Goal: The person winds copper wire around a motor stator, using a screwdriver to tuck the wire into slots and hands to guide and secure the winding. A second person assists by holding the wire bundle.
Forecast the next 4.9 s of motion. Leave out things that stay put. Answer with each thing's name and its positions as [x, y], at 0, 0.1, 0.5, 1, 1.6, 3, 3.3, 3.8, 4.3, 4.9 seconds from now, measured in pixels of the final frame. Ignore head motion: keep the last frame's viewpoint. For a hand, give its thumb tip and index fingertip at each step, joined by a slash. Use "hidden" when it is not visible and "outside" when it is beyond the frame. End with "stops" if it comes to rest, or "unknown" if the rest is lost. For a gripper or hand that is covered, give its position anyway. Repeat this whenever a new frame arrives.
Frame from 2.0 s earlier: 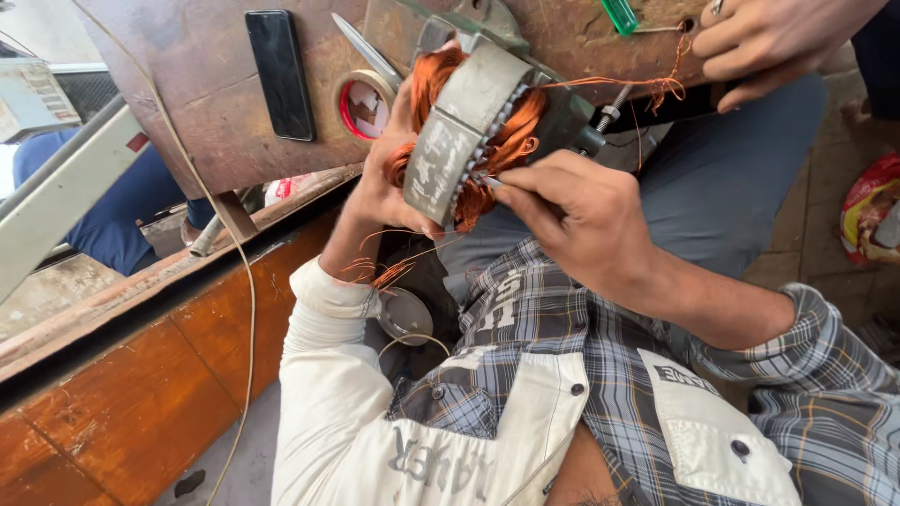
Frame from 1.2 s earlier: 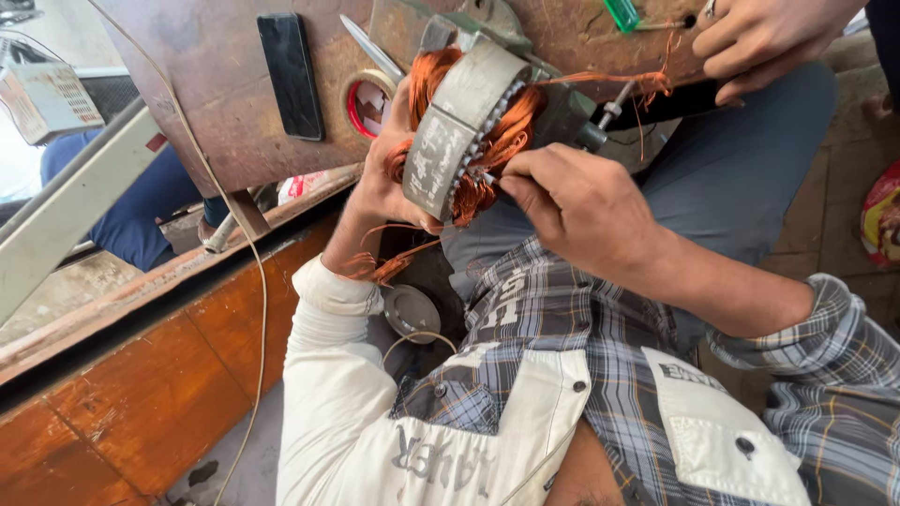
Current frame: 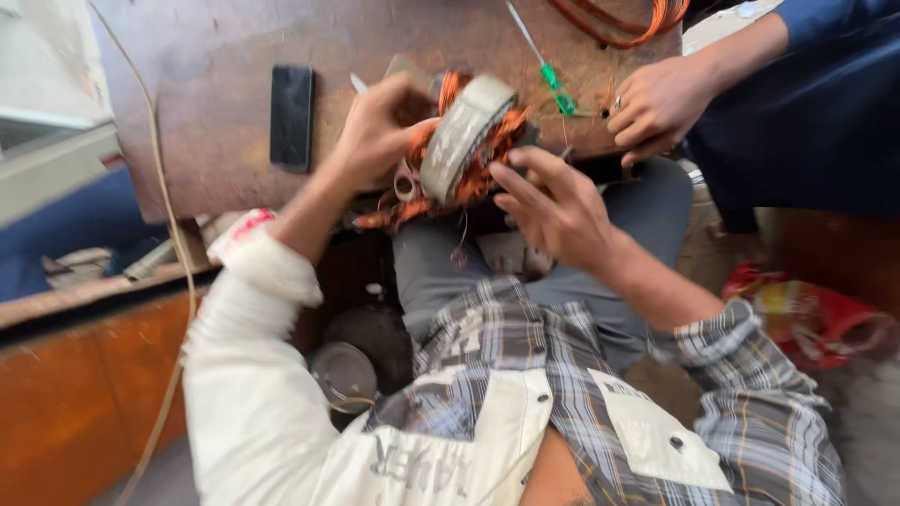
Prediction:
motor stator with copper windings: [467, 139] [469, 142] [478, 136] [476, 129] [466, 133] [497, 117] [497, 117] [487, 115] [479, 118] [468, 135]
metal vise handle: [548, 182] [548, 182] [548, 182] [548, 182] [548, 182] [548, 182] [548, 182] [551, 161] stops
left hand: [441, 127]/[432, 110] [451, 139]/[446, 117] [460, 121]/[467, 125] [448, 125]/[436, 147] [455, 112]/[479, 62] [462, 212]/[449, 169] [484, 227]/[485, 212] [395, 139]/[440, 100] [400, 132]/[436, 92] [387, 52]/[460, 82]
right hand: [497, 203]/[492, 170] [496, 207]/[492, 176] [490, 189]/[494, 177] [499, 157]/[522, 88] [497, 148]/[506, 108] [586, 187]/[592, 172] [526, 210]/[523, 199] [520, 212]/[513, 196] [531, 213]/[530, 193] [522, 170]/[557, 127]

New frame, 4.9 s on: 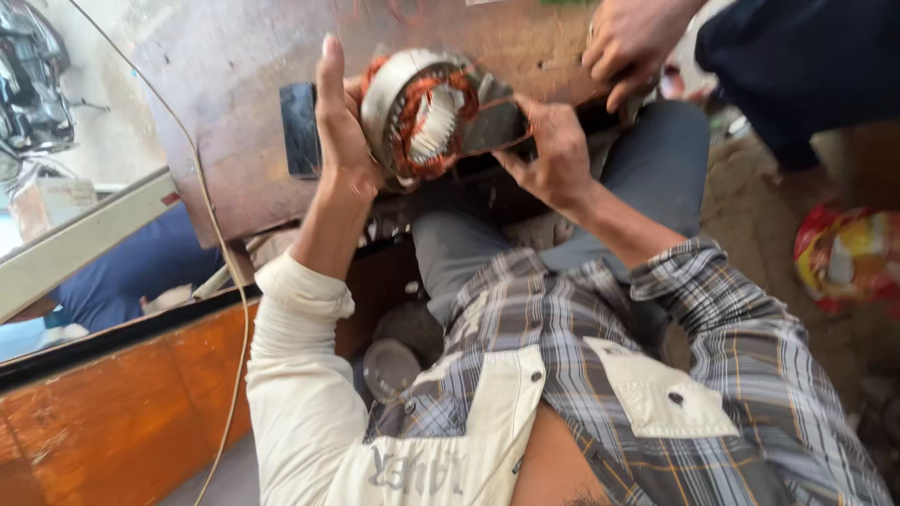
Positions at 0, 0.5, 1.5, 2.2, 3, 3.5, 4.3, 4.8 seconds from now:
motor stator with copper windings: [419, 115] [432, 96] [433, 102] [452, 98] [458, 99] [445, 104] stops
metal vise handle: [526, 138] [540, 123] [541, 107] [534, 120] [521, 116] [511, 135] [538, 139] [545, 154]
left hand: [322, 49]/[403, 66] [364, 46]/[406, 66] [368, 51]/[416, 65] [368, 125]/[425, 111] [388, 115]/[430, 109] [380, 116]/[426, 114] [536, 182]/[539, 174] [532, 192]/[533, 183]
right hand: [492, 143]/[513, 92] [513, 152]/[533, 113] [553, 90]/[553, 86] [570, 44]/[569, 10] [564, 110]/[554, 76] [559, 86]/[557, 63] [573, 81]/[580, 62] [585, 55]/[580, 27]

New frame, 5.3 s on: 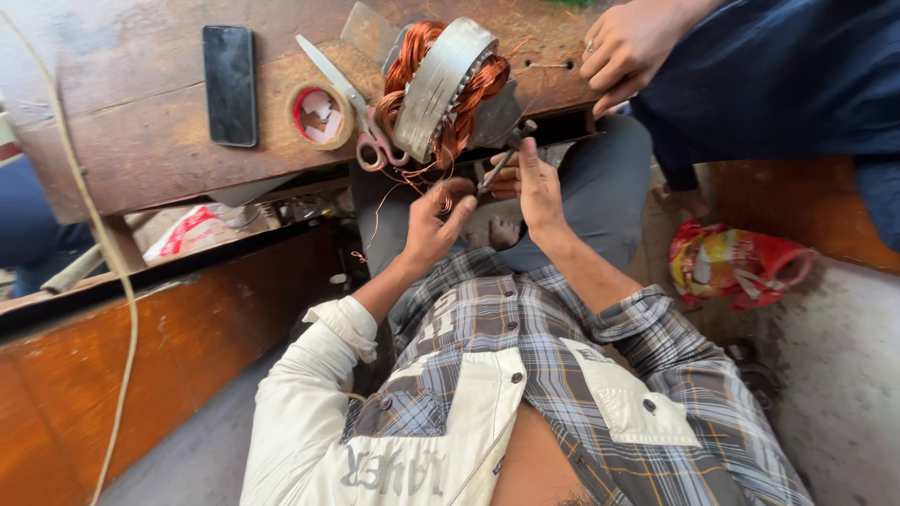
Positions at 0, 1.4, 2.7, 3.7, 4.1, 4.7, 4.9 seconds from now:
motor stator with copper windings: [442, 91] [421, 101] [421, 72] [439, 112] stops
metal vise handle: [503, 159] [471, 191] [491, 193] stops
left hand: [468, 198]/[462, 181] [394, 152]/[358, 89] [395, 141]/[376, 85] [354, 117]/[339, 89] [366, 106]/[363, 78] [395, 100]/[370, 76] [396, 100]/[372, 78]
right hand: [533, 147]/[495, 163] [441, 251]/[438, 238] [428, 152]/[435, 139] [692, 70]/[747, 88] [584, 152]/[596, 173] [597, 149]/[598, 160] [670, 109]/[788, 6]

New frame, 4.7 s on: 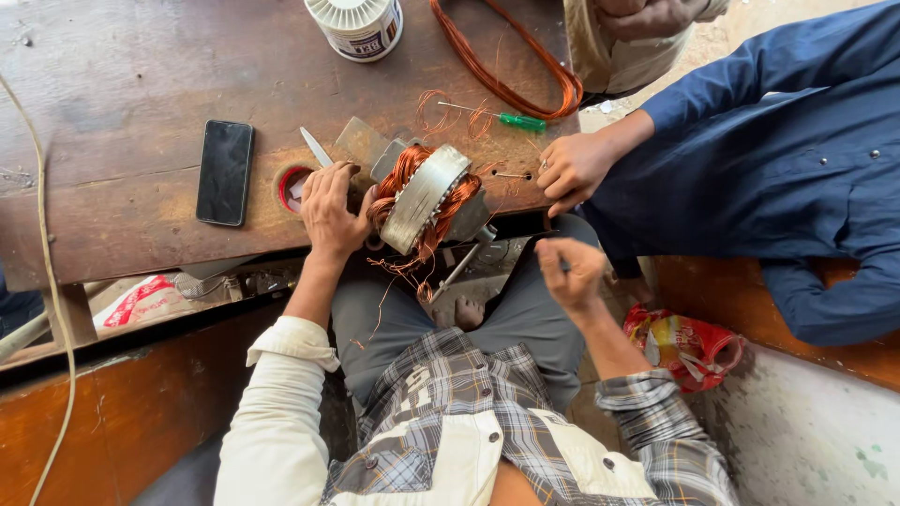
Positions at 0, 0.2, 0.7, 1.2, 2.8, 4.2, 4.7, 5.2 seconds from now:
copper wire coil: [506, 59] [506, 59] [506, 59] [486, 38] [585, 128] [565, 106] [589, 125] [646, 202]
left hand: [372, 187]/[352, 166] [372, 188]/[352, 168] [372, 188]/[351, 164] [379, 188]/[355, 168] [381, 67]/[380, 57] [594, 217]/[567, 165] [589, 207]/[595, 188] [572, 212]/[583, 193]
right hand: [542, 240]/[542, 249] [594, 213]/[665, 152] [526, 24]/[539, 1] [514, 6]/[521, 2] [608, 110]/[598, 106] [577, 131]/[562, 130] [568, 145]/[567, 151] [683, 217]/[675, 231]

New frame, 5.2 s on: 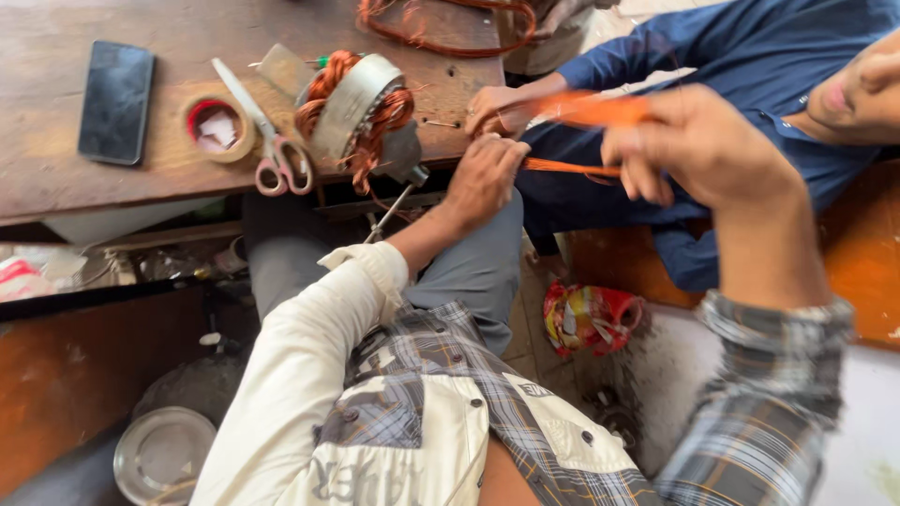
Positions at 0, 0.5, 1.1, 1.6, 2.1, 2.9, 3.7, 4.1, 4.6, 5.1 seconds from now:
motor stator with copper windings: [356, 110] [356, 110] [356, 110] [356, 110] [356, 110] [356, 110] [404, 126] [413, 115] [416, 116] [408, 108]
copper wire coil: [591, 136] [539, 203] [525, 240] [491, 246] [462, 238] [439, 223] [438, 239] [430, 232] [429, 260] [425, 258]
green-handled screwdriver: [318, 62] [318, 62] [318, 62] [318, 62] [318, 62] [318, 62] [318, 62] [318, 62] [318, 62] [398, 43]
left hand: [515, 162]/[526, 142] [567, 239]/[568, 167] [481, 210]/[483, 238] [450, 228]/[456, 259] [434, 246]/[445, 275] [263, 117]/[259, 111] [362, 164]/[375, 141] [343, 143]/[346, 126] [335, 161]/[341, 146] [327, 153]/[343, 139]
right hand: [627, 141]/[617, 159] [581, 265]/[580, 259] [548, 276]/[554, 245] [517, 220]/[525, 192] [502, 330]/[536, 236] [397, 228]/[432, 183] [409, 192]/[420, 152] [430, 163]/[429, 153] [364, 70]/[369, 61] [403, 64]/[399, 59]

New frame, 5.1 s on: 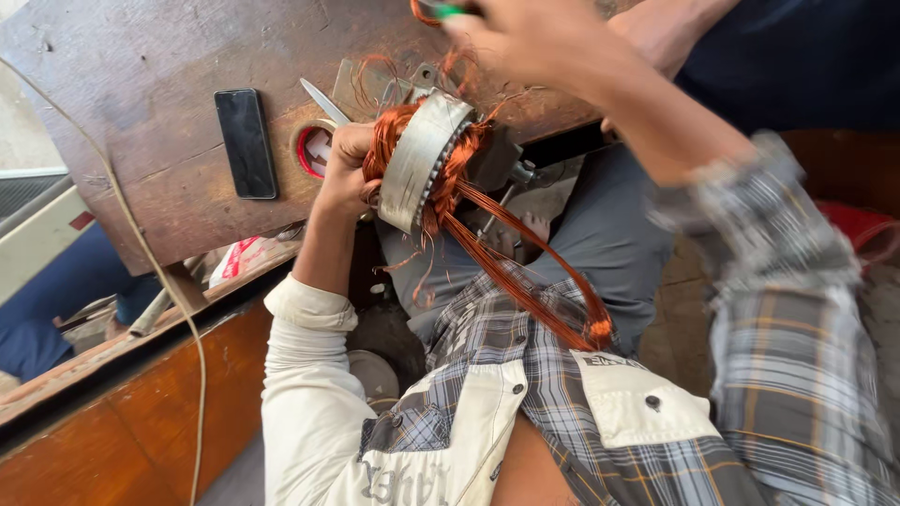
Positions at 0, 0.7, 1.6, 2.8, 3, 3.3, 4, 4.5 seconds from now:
motor stator with copper windings: [425, 162] [416, 161] [422, 159] [427, 162] [424, 151] [423, 142] [419, 155] [416, 163]
copper wire coil: [520, 270] [499, 262] [500, 271] [507, 258] [495, 248] [504, 236] [499, 246] [498, 244]
green-handled screwdriver: [444, 10] [501, 206] [488, 196] hidden hidden [505, 193] [511, 178] [522, 182]
left hand: [390, 189]/[412, 154] [378, 169]/[397, 143] [370, 183]/[395, 157] [375, 171]/[383, 149] [376, 169]/[383, 155] [376, 161]/[385, 149] [384, 164]/[389, 146] [381, 173]/[394, 149]
right hand: [460, 31]/[459, 20] [518, 229]/[512, 204] [503, 224]/[475, 186] [490, 200]/[468, 178] [488, 202]/[463, 176] [520, 226]/[510, 200] [528, 204]/[513, 182] [537, 199]/[511, 180]

